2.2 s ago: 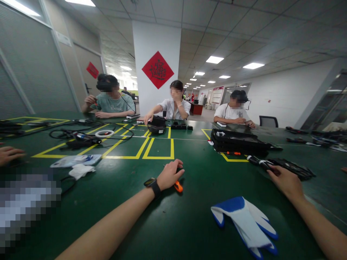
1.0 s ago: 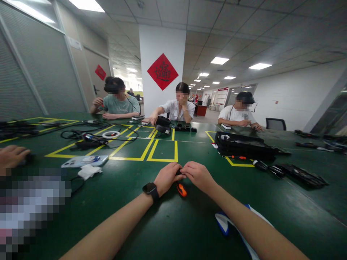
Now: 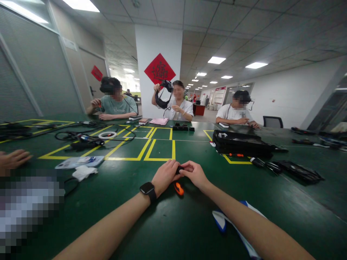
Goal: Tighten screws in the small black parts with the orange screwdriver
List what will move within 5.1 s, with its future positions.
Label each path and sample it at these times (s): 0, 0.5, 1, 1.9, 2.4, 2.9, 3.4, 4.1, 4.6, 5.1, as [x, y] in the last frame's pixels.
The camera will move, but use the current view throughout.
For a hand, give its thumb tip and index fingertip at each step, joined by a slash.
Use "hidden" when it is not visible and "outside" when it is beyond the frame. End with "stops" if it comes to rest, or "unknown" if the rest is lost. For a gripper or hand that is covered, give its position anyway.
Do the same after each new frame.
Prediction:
small black part: [179, 169] [180, 165] [175, 164] [159, 159] [156, 157] [137, 153] stops
small black part: [258, 162] [258, 162] [258, 162] [223, 160] [206, 159] [150, 163] [147, 163] [144, 164] stops
small black part: [273, 167] [273, 167] [273, 167] [273, 167] [273, 167] [273, 167] [273, 167] [273, 166] [234, 163] [166, 163]
left hand: [183, 174]/[181, 169] [182, 172]/[185, 162] [177, 162]/[179, 165] [159, 153]/[162, 157] [156, 152]/[158, 155] [138, 149]/[141, 154] stops
right hand: [181, 171]/[182, 167] [185, 168]/[183, 160] [185, 166]/[184, 157] unknown

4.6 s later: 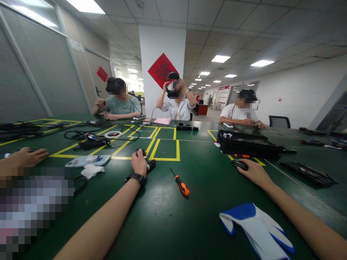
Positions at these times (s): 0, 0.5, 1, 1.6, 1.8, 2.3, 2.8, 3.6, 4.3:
orange and black screwdriver: [181, 183] [181, 183] [181, 183] [181, 183] [180, 181] [200, 168] [194, 172] [190, 170] [190, 171]
small black part: [141, 153] [142, 154] [144, 152] [142, 151] [140, 151] [169, 159] [174, 164] [172, 161] [171, 161]
small black part: [240, 165] [172, 164] [153, 163] [155, 163] stops
left hand: [140, 150]/[145, 153] [141, 150]/[145, 153] [144, 149]/[147, 154] [143, 148]/[145, 152] [139, 148]/[142, 152] [170, 154]/[171, 155] [172, 158]/[178, 159] [174, 159]/[176, 157] [176, 161]/[176, 161]
right hand: [240, 169]/[238, 161] [171, 168]/[173, 162] [152, 167]/[157, 160] [162, 165]/[169, 160] [176, 182]/[183, 180] [198, 164]/[192, 167] [191, 174]/[189, 175] [193, 171]/[191, 173] [190, 172]/[190, 164]

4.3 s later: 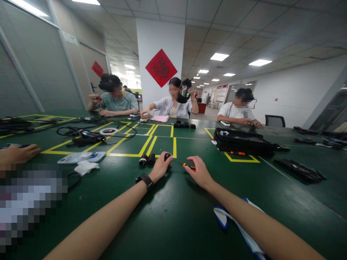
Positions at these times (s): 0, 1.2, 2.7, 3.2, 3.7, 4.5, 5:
orange and black screwdriver: [186, 166] [199, 172] [185, 165] stops
right hand: [186, 168]/[186, 161] [165, 177]/[164, 162] [189, 165]/[188, 171] [188, 166]/[187, 166] [189, 166]/[188, 165] [189, 166]/[186, 167] [188, 166]/[185, 163]

